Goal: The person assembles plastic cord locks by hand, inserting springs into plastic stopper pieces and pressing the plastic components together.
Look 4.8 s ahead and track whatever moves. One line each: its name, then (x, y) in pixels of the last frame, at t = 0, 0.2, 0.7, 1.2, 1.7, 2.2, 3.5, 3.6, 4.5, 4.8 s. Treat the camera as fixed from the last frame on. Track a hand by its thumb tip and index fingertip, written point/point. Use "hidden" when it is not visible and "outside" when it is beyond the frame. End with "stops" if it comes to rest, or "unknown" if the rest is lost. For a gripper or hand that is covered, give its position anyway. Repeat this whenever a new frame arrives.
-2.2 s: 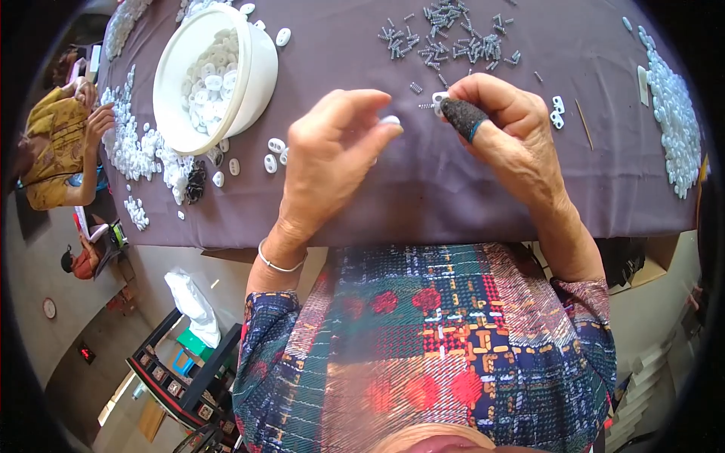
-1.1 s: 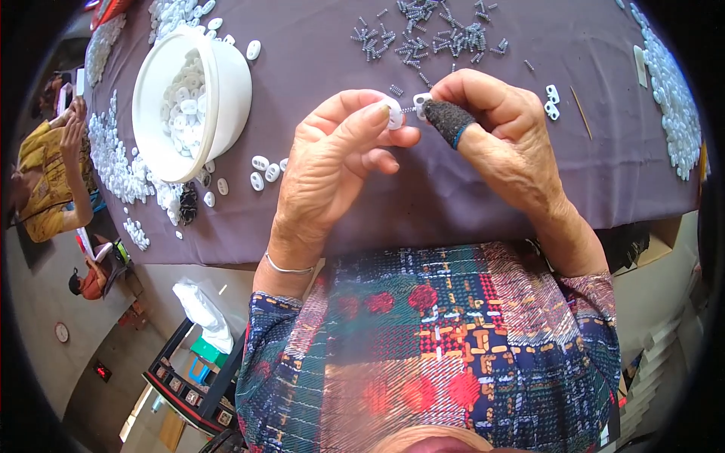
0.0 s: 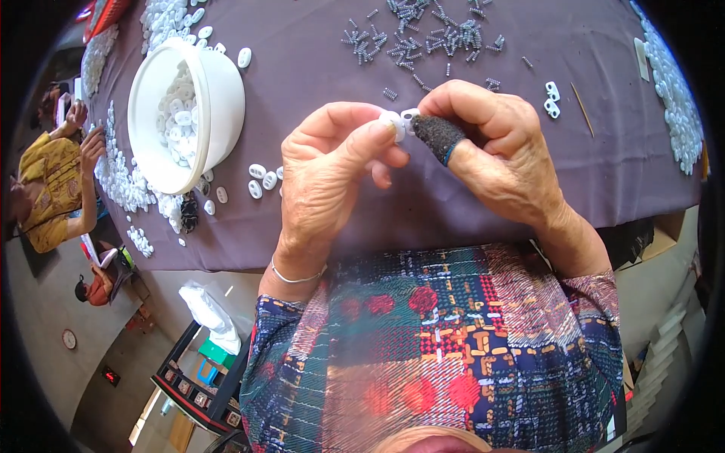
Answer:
white oval cord lock housing: (392, 126) (391, 128) (394, 129) (395, 131) (398, 127) (408, 132) (412, 146) (415, 145) (410, 136) (414, 134)
white cord lock plunger with spring: (409, 119) (408, 122) (408, 123) (406, 126) (411, 124) (415, 130) (415, 146) (418, 144) (413, 135) (417, 133)
left hand: (377, 124)/(383, 114) (379, 125)/(382, 115) (383, 128)/(387, 120) (386, 134)/(387, 123) (384, 125)/(383, 119) (398, 131)/(396, 128) (404, 144)/(403, 137) (404, 143)/(403, 137) (404, 140)/(402, 134) (398, 134)/(402, 130)
right hand: (443, 133)/(431, 119) (446, 135)/(431, 120) (439, 135)/(425, 125) (432, 131)/(422, 129) (420, 148)/(419, 123) (413, 152)/(428, 126) (413, 170)/(422, 146) (415, 168)/(421, 142) (422, 166)/(416, 134) (416, 155)/(410, 104)

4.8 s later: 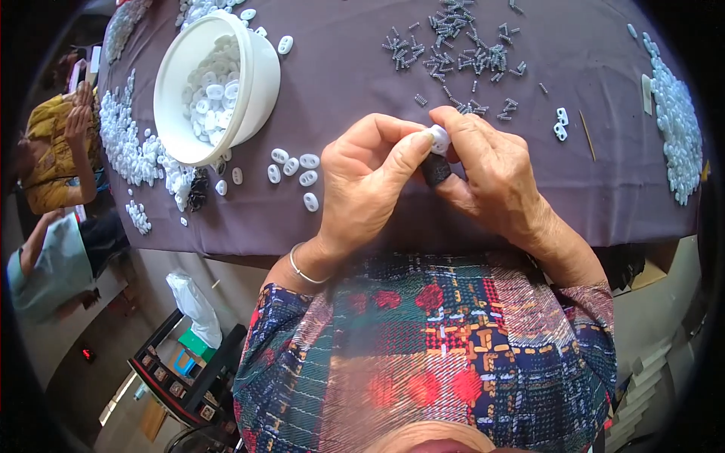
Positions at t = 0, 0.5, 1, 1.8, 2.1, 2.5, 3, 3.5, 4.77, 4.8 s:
white oval cord lock housing: (437, 139) (438, 142) (202, 114) hidden hidden hidden hidden hidden hidden hidden
white cord lock plunger with spring: (441, 139) (441, 141) (203, 113) hidden hidden hidden hidden hidden hidden hidden
white oval cord lock housing: hidden hidden (367, 165) (329, 167) (403, 158) stops
handful of white cord lock pieces: hidden hidden hidden hidden hidden outside outside outside (416, 41) (416, 41)
left hand: (425, 137)/(427, 134) (420, 138)/(423, 135) (207, 122)/(195, 123) (347, 166)/(328, 152) (339, 173)/(311, 146) (361, 174)/(340, 138) (343, 193)/(319, 178) (348, 200)/(332, 190) (355, 210)/(344, 197) (354, 207)/(343, 193)
right hand: (435, 161)/(437, 112) (436, 158)/(433, 124) (439, 146)/(424, 111) (456, 151)/(436, 129) (462, 141)/(443, 119) (493, 148)/(466, 123) (454, 76)/(380, 38) outside outside outside

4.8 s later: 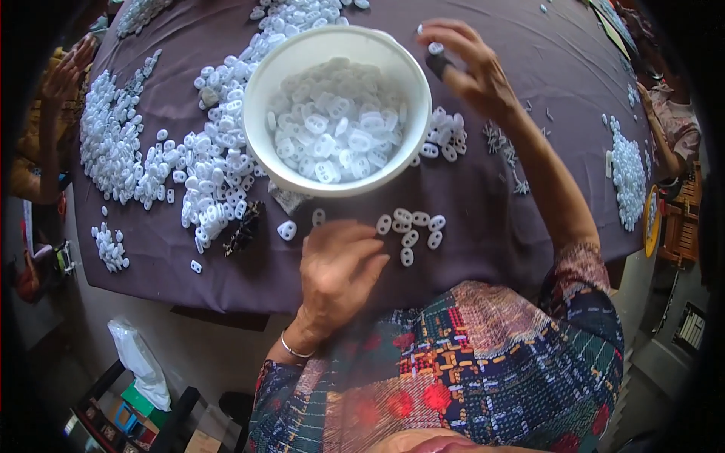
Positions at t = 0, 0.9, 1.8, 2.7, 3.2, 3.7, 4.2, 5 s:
handful of white cord lock pieces: (444, 134) (419, 179) (408, 150) stops
left hand: (378, 263)/(375, 251) (376, 254)/(372, 239) (392, 211)/(390, 197) (390, 211)/(389, 206) (423, 243)/(432, 235) (399, 232)/(406, 226) (478, 255)/(483, 247) (488, 268)/(495, 258)
right hand: (441, 79)/(420, 52) (476, 201)/(447, 183) (455, 193)/(438, 184) (516, 179)/(504, 160) (514, 183)/(504, 171) (496, 185)/(488, 173) (494, 184)/(489, 173) (511, 178)/(511, 166)

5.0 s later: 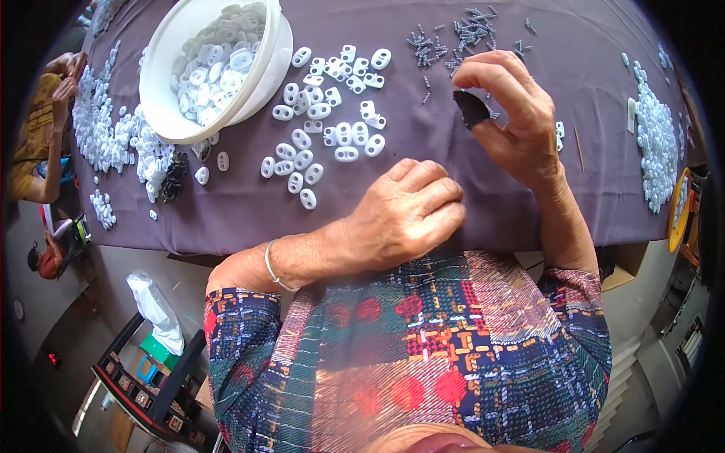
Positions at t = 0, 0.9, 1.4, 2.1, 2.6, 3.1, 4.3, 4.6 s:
white two-hole cord lock plunger: hidden hidden (455, 122) (444, 134) (443, 132) (455, 119) (452, 121) (445, 128)
left hand: (445, 224)/(452, 212) (461, 249)/(461, 241) (448, 178)/(446, 161) (436, 146)/(436, 141) (433, 150)/(433, 144) (397, 124)/(395, 115) (426, 133)/(422, 111) (433, 143)/(427, 114)
right hand: (478, 103)/(466, 83) (409, 105)/(376, 85) (469, 119)/(452, 112) (463, 152)/(453, 132) (458, 151)/(452, 131) (474, 139)/(471, 116) (474, 134)/(460, 117) (467, 134)/(454, 124)

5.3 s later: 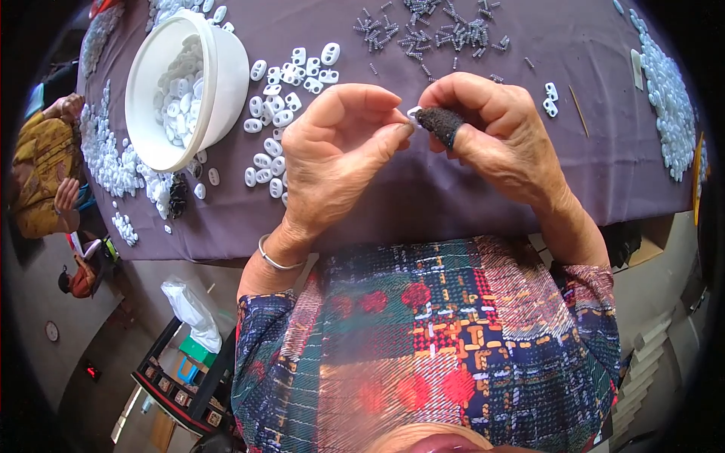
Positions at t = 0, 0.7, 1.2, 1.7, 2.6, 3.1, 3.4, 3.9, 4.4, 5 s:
white two-hole cord lock plunger: (415, 114) (412, 117) (411, 119) (408, 122) (410, 120) (430, 123) (435, 119) (435, 117) (427, 114) (470, 52)
left hand: (403, 130)/(392, 100) (400, 131)/(390, 103) (399, 134)/(389, 106) (404, 136)/(390, 112) (400, 133)/(390, 98) (417, 137)/(415, 110) (422, 131)/(424, 113) (427, 130)/(427, 113) (413, 137)/(403, 94) (398, 138)/(394, 126)
right hand: (448, 118)/(427, 106) (444, 121)/(426, 111) (445, 122)/(424, 113) (437, 122)/(422, 117) (435, 121)/(421, 118) (446, 126)/(435, 129) (453, 124)/(438, 120) (447, 117)/(440, 120) (439, 107)/(433, 113) (490, 54)/(470, 49)

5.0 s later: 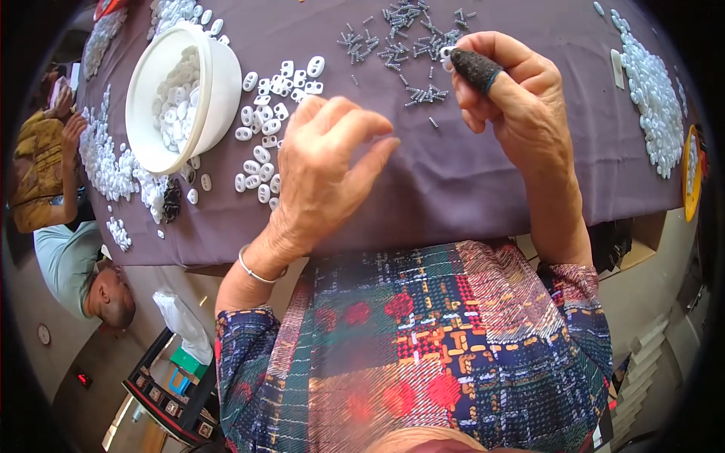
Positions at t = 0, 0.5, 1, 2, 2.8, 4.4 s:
white two-hole cord lock plunger: (447, 58) (424, 77) (408, 109) (397, 126) (403, 114) (403, 110)
small metal spring: hidden (408, 101) (403, 121) (394, 129) (399, 120) (397, 114)
left hand: (383, 141)/(379, 130) (398, 110)/(394, 101) (396, 126)/(382, 102) (389, 134)/(380, 107) (392, 134)/(384, 120) (390, 122)/(384, 117)
right hand: (466, 58)/(448, 55) (446, 80)/(433, 78) (441, 111)/(418, 106) (430, 126)/(413, 121) (422, 115)/(411, 113) (421, 110)/(413, 115)

